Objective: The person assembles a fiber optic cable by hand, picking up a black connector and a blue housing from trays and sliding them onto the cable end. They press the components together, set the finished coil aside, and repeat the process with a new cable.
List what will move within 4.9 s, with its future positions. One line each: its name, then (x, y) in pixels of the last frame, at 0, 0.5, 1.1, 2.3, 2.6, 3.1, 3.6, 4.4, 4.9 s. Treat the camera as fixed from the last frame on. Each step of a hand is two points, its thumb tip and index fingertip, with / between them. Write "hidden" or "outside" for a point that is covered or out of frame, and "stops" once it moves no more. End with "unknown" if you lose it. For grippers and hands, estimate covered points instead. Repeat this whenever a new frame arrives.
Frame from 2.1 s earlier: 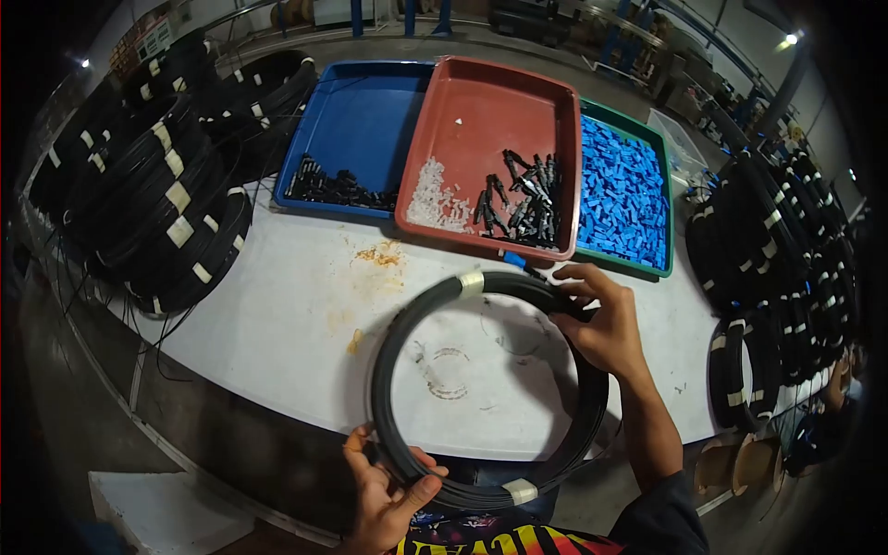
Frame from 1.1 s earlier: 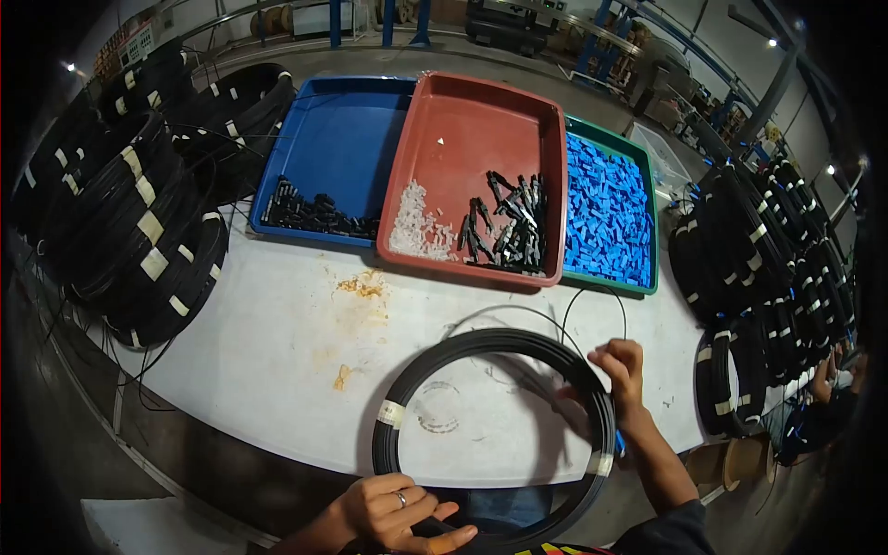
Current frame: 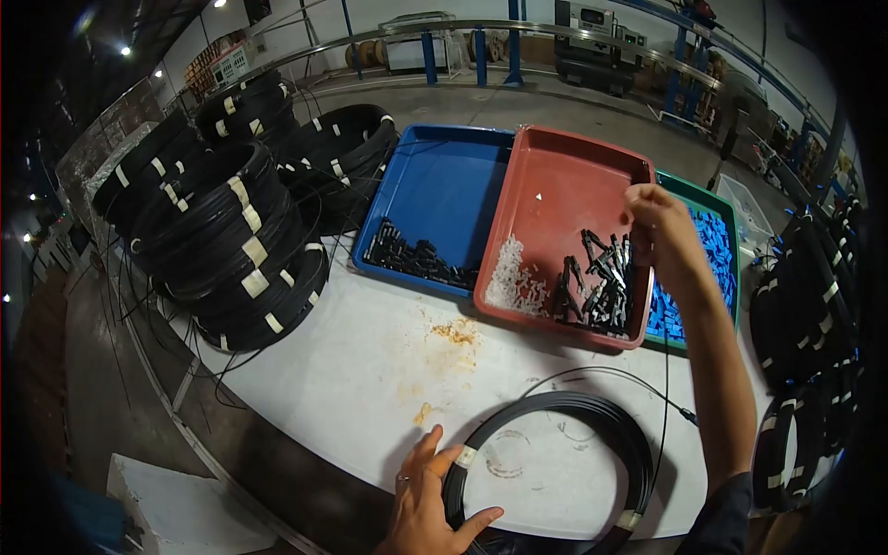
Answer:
coiled black fiber cable with blue connector: (549, 479) (527, 470) (515, 434) (543, 467) (554, 462) (540, 454) (522, 441) (526, 444) (546, 462)
short black connector boot: hidden hidden hidden hidden hidden hidden hidden (436, 240) (577, 335)
left hand: (490, 500)/(472, 454) (486, 434)/(508, 400) (405, 239)/(415, 233) (575, 342)/(580, 314) (574, 352)/(577, 320) (572, 351)/(577, 334) (408, 237)/(419, 227) (435, 247)/(435, 239) (576, 346)/(577, 328)
right hand: (626, 201)/(624, 200) (523, 354)/(527, 350) (534, 354)/(537, 354) (601, 351)/(603, 352) (611, 359)/(612, 359) (602, 364)/(604, 359) (591, 373)/(594, 367) (595, 364)/(599, 364) (614, 355)/(615, 352)

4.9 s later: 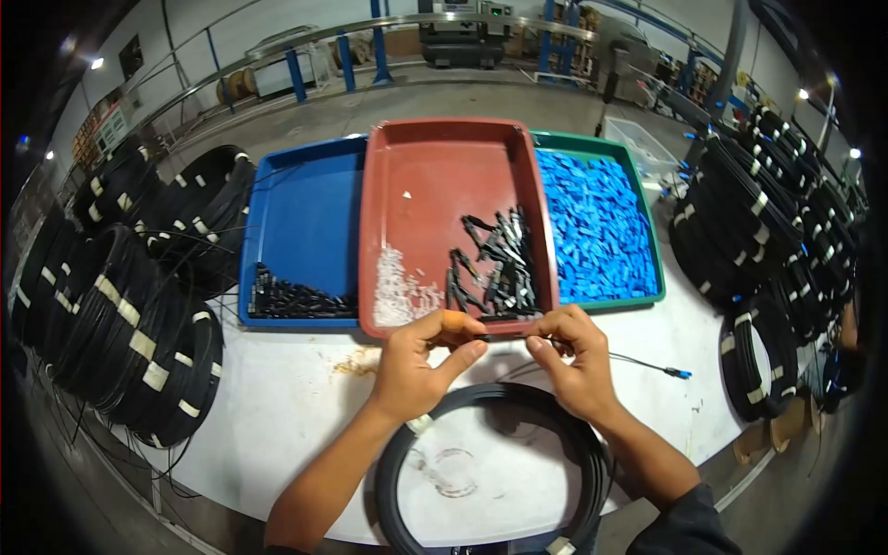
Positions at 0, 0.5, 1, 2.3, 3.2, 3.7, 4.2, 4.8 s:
coiled black fiber cable with blue connector: (493, 476) (503, 468) (499, 462) (493, 476) (493, 475) (499, 468) (498, 454) (499, 435)
short black connector boot: (477, 339) (485, 362) (488, 368) (500, 374) hidden hidden hidden hidden
left hand: (480, 351)/(476, 332) (483, 373)/(476, 358) (484, 377)/(480, 364) (490, 383)/(489, 368) (492, 390)/(487, 383) (462, 356)/(460, 338) (459, 302)/(454, 285) (524, 300)/(537, 278)
right hand: (528, 345)/(528, 341) (526, 367)/(525, 362) (520, 371)/(520, 359) (514, 376)/(513, 366) (506, 391)/(504, 375) stops

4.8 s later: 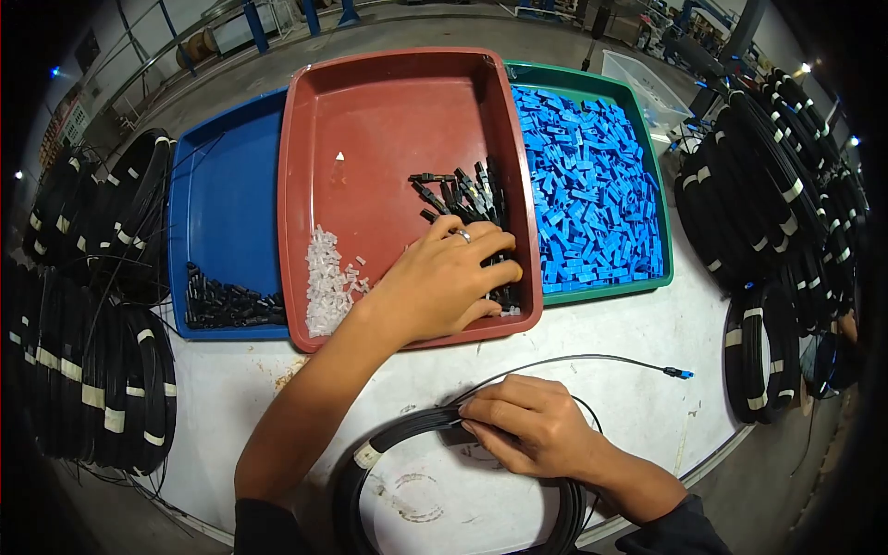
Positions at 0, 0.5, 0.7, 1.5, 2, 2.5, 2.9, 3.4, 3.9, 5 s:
coiled black fiber cable with blue connector: (458, 486) (461, 486) (461, 484) (463, 503) (459, 526) (453, 522) (463, 518) (468, 489) (463, 478) (460, 514)
long black connector body: hidden hidden hidden (453, 224) (441, 333) (445, 363) hidden hidden hidden hidden
left hand: (495, 296)/(513, 268) (458, 250)/(472, 242) (479, 267)/(489, 259) (474, 249)/(476, 218) (438, 365)/(443, 299) (443, 380)/(448, 337) (450, 326)/(471, 293) (483, 173)/(477, 152) (480, 173)/(485, 160) (476, 272)/(471, 239)
right hand: (473, 427)/(468, 412) (472, 427)/(469, 413) (472, 426)/(469, 412) (472, 428)/(469, 414) (484, 413)/(477, 402) (491, 406)/(480, 395) (483, 410)/(473, 400) (486, 420)/(471, 402) (491, 420)/(473, 400) (485, 414)/(477, 406)

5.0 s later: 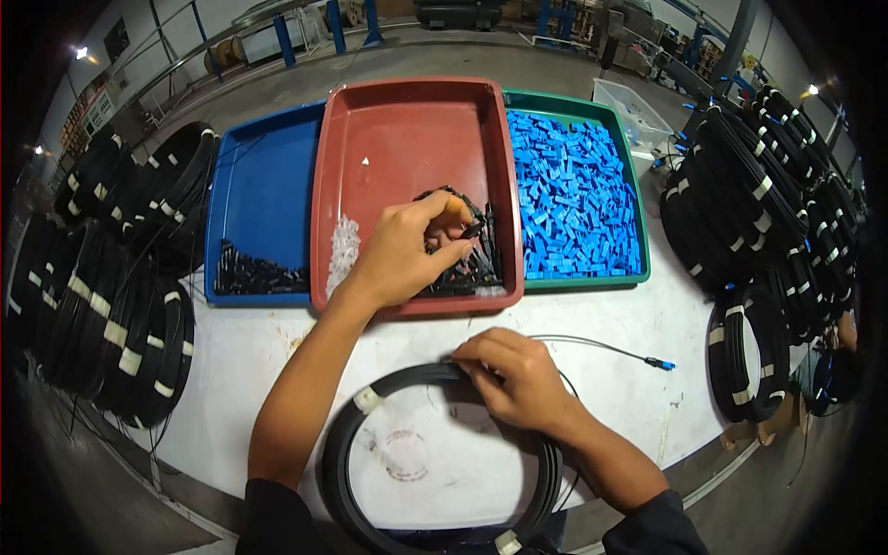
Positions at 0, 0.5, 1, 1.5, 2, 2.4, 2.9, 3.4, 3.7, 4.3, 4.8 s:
long black connector body: (461, 233) (437, 339) (437, 355) (431, 358) (431, 363) (430, 367) (437, 368) (445, 373) (439, 384) (432, 372) (437, 378)
left hand: (466, 247)/(463, 222) (440, 352)/(452, 324) (445, 364)/(443, 340) (444, 366)/(425, 337) (448, 373)/(426, 345) (449, 380)/(430, 345) (447, 377)/(441, 358) (445, 378)/(447, 366) (445, 383)/(444, 378) (437, 373)/(435, 365) (445, 385)/(442, 368)
right hand: (469, 367)/(462, 357) (471, 356)/(471, 351) (477, 362)/(474, 352) (473, 362)/(471, 352) (470, 370)/(468, 356) (467, 375)/(465, 362) (466, 378)/(470, 368) (465, 380)/(470, 373) (461, 385)/(467, 382) (484, 371)/(489, 355) (474, 380)/(463, 371)

